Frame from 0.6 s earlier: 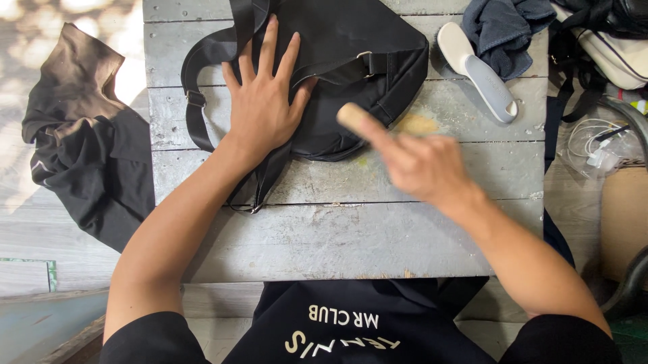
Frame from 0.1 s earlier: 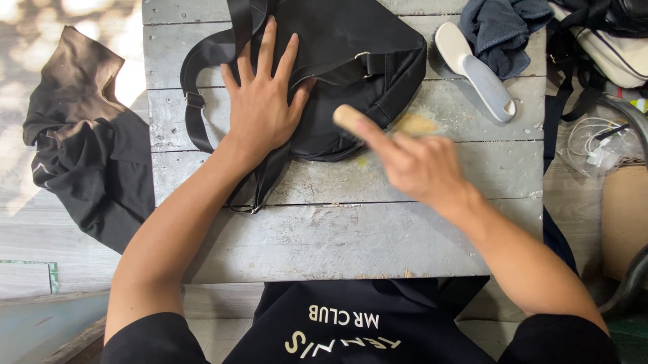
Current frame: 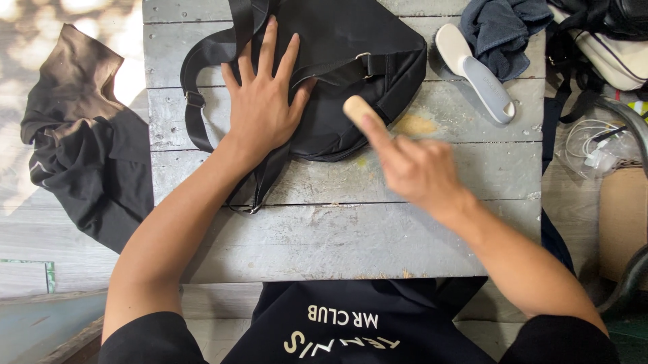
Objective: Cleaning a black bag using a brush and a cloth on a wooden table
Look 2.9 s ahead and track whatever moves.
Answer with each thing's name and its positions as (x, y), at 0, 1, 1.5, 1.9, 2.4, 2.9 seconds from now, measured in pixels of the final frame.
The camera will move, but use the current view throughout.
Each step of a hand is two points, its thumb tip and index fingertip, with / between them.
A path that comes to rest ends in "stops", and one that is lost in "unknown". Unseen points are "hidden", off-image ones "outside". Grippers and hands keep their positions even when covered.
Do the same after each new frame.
wooden brush: (367, 118) (378, 113) (393, 103) (386, 112) (386, 122) (374, 146)
right hand: (388, 136)/(366, 115) (411, 117)/(385, 105) (419, 120)/(401, 91) (413, 129)/(392, 102) (416, 123)/(395, 113) (411, 124)/(381, 127)

